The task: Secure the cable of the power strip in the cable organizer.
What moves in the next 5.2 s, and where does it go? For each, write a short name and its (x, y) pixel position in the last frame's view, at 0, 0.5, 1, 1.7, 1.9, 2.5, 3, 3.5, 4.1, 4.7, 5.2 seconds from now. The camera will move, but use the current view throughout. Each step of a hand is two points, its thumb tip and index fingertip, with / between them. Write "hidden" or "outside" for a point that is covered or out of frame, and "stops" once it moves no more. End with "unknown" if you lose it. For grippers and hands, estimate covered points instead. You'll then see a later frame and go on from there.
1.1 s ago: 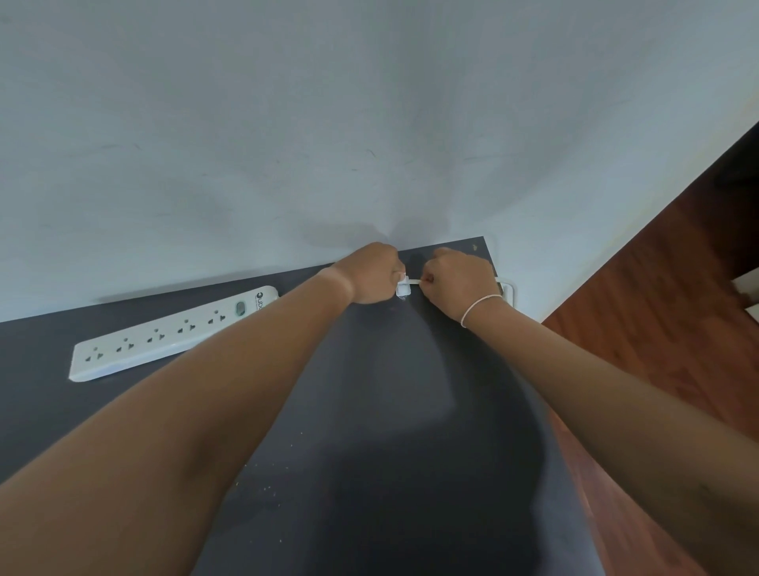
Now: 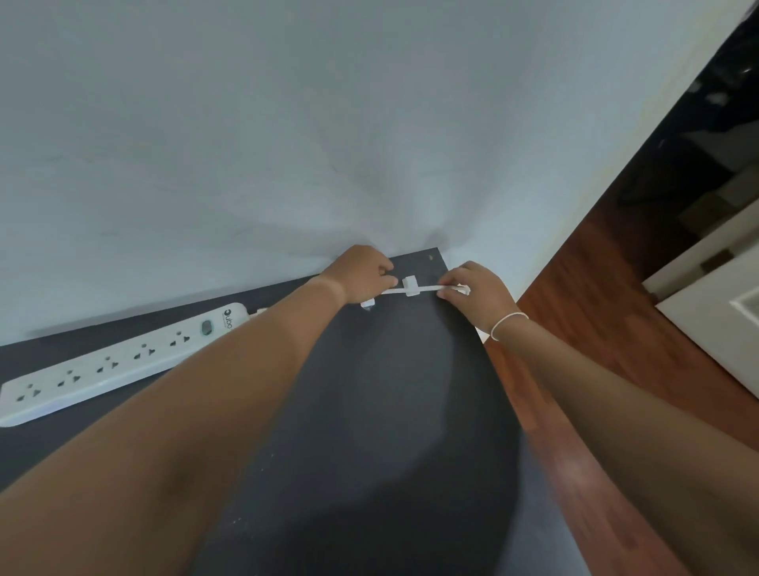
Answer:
white power strip: (122, 363) (122, 363) (122, 363) (122, 363) (122, 363) (122, 363) (122, 363) (122, 363) (134, 358) (171, 343) (173, 332)
left hand: (388, 280)/(371, 274) (418, 282)/(417, 289) (417, 281)/(415, 294) (408, 272)/(402, 287) (405, 268)/(400, 282) (402, 271)/(400, 284) (410, 276)/(405, 289) (371, 295)/(367, 279) (164, 375)/(159, 323) (52, 403)/(58, 348) (55, 383)/(63, 332)
right hand: (441, 291)/(438, 291) (436, 290)/(427, 286) (436, 287)/(427, 283) (434, 281)/(425, 279) (434, 283)/(426, 281) (431, 274)/(424, 278) (435, 280)/(427, 273) (440, 274)/(430, 266) (329, 315)/(325, 295) (227, 351)/(227, 303) (227, 340)/(230, 301)

